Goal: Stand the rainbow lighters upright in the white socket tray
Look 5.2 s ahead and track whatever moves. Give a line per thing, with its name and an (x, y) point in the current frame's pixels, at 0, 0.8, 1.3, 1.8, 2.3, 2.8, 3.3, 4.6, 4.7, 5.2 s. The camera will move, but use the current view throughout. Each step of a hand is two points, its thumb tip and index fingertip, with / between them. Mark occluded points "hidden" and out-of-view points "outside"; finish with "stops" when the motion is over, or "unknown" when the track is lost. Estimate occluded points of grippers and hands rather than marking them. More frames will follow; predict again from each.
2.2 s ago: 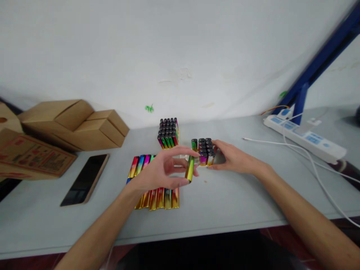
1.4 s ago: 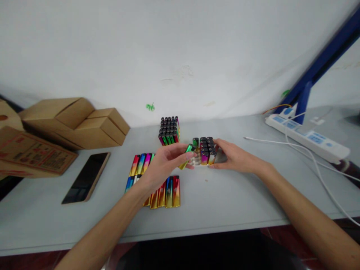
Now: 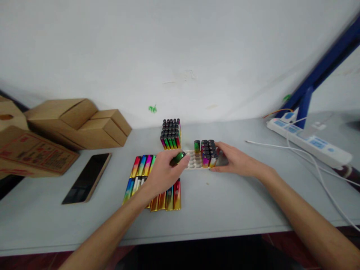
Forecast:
green and gold lighter: (178, 158) (185, 150) (194, 150) (196, 150) (196, 151) (195, 149) (201, 147) stops
red and gold lighter: (177, 195) (177, 195) (177, 195) (177, 195) (177, 195) (177, 195) (177, 195) (189, 194) stops
green and gold lighter: (160, 163) (160, 163) (160, 163) (160, 163) (160, 163) (160, 163) (160, 163) (169, 162) (171, 162) (173, 163)
blue and gold lighter: (170, 198) (170, 198) (170, 198) (170, 198) (170, 198) (170, 198) (170, 198) (182, 197) stops
red and gold lighter: (162, 200) (162, 200) (162, 200) (162, 200) (162, 200) (162, 200) (162, 200) (175, 196) stops
bunch of rainbow lighters: (141, 175) (141, 175) (141, 175) (141, 175) (141, 175) (141, 175) (147, 176) (157, 175) stops
left hand: (189, 155)/(177, 168) (190, 152)/(190, 147) (196, 152)/(193, 147) (196, 151)/(194, 146) (196, 152)/(195, 147) (197, 153)/(194, 152) (163, 177)/(159, 158) (182, 183)/(174, 160) (184, 183)/(176, 161) (183, 182)/(174, 158)

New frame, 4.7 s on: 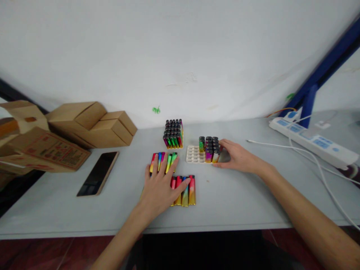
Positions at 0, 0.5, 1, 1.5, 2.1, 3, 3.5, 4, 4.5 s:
red and gold lighter: (192, 191) (192, 190) (192, 190) (191, 169) (187, 147) (181, 158) (181, 157) (182, 157) (196, 145)
left hand: (185, 181)/(178, 159) (184, 179)/(176, 157) (198, 209)/(194, 176) (200, 186)/(193, 155) (197, 147)/(192, 148) (189, 155)/(178, 164) (190, 154)/(178, 164) (194, 154)/(181, 163) (200, 149)/(199, 144)

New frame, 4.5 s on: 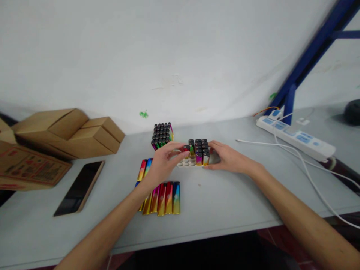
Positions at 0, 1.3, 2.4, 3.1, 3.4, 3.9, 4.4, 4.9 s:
red and gold lighter: (185, 149) (192, 152) stops
green and gold lighter: hidden hidden (167, 166) (172, 158) (167, 156) (172, 159) (170, 166) (174, 159)
left hand: (189, 153)/(189, 148) (185, 159)/(183, 156) (171, 164)/(171, 157) (173, 148)/(173, 145) (169, 143)/(174, 147) (178, 153)/(177, 157) (180, 161)/(167, 174) (183, 159)/(178, 162)

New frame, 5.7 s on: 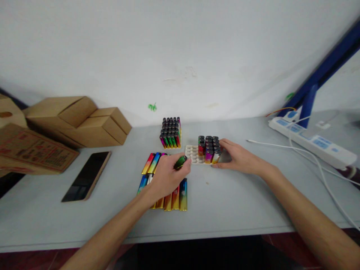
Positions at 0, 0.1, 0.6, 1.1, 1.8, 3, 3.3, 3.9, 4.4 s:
green and gold lighter: (180, 162) (179, 162) (179, 163) (184, 153) (197, 151) (201, 152) stops
blue and gold lighter: (183, 194) (183, 194) (183, 194) (183, 194) (183, 194) (183, 194) (184, 192) (190, 155) (183, 146)
left hand: (189, 159)/(177, 170) (188, 158)/(177, 169) (189, 159)/(177, 170) (191, 155)/(188, 159) (199, 154)/(195, 148) (193, 199)/(189, 170) (187, 210)/(186, 179) (193, 153)/(192, 139) (191, 147)/(191, 146)

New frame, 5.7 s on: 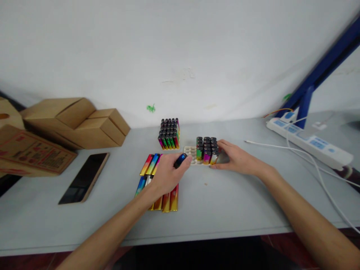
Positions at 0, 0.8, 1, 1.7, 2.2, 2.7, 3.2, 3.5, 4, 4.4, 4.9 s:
blue and gold lighter: (179, 160) (184, 152) (192, 150) (206, 155) (205, 155) (203, 158) stops
red and gold lighter: (174, 197) (174, 197) (174, 197) (174, 197) (174, 197) (174, 197) (174, 197) (180, 186) (177, 151) (179, 151) (175, 160)
left hand: (191, 156)/(177, 169) (190, 153)/(187, 155) (192, 153)/(192, 149) (200, 158)/(197, 152) (201, 160)/(199, 156) (185, 167)/(182, 162) (176, 212)/(176, 179) (183, 204)/(182, 170) (185, 144)/(183, 135) (188, 150)/(184, 149) (186, 157)/(173, 169)

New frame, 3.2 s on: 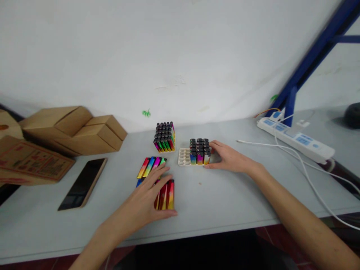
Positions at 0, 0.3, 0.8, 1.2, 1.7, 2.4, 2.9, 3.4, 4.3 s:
red and gold lighter: (170, 194) (175, 187) (170, 154) (172, 153) (169, 162) (170, 161) (175, 149) (183, 149) (185, 151)
left hand: (173, 212)/(172, 180) (178, 204)/(177, 172) (177, 147)/(176, 138) (181, 152)/(178, 151) (180, 159)/(167, 171) (180, 158)/(168, 170) (179, 150)/(180, 149) (185, 150)/(185, 147) (186, 153)/(187, 148)

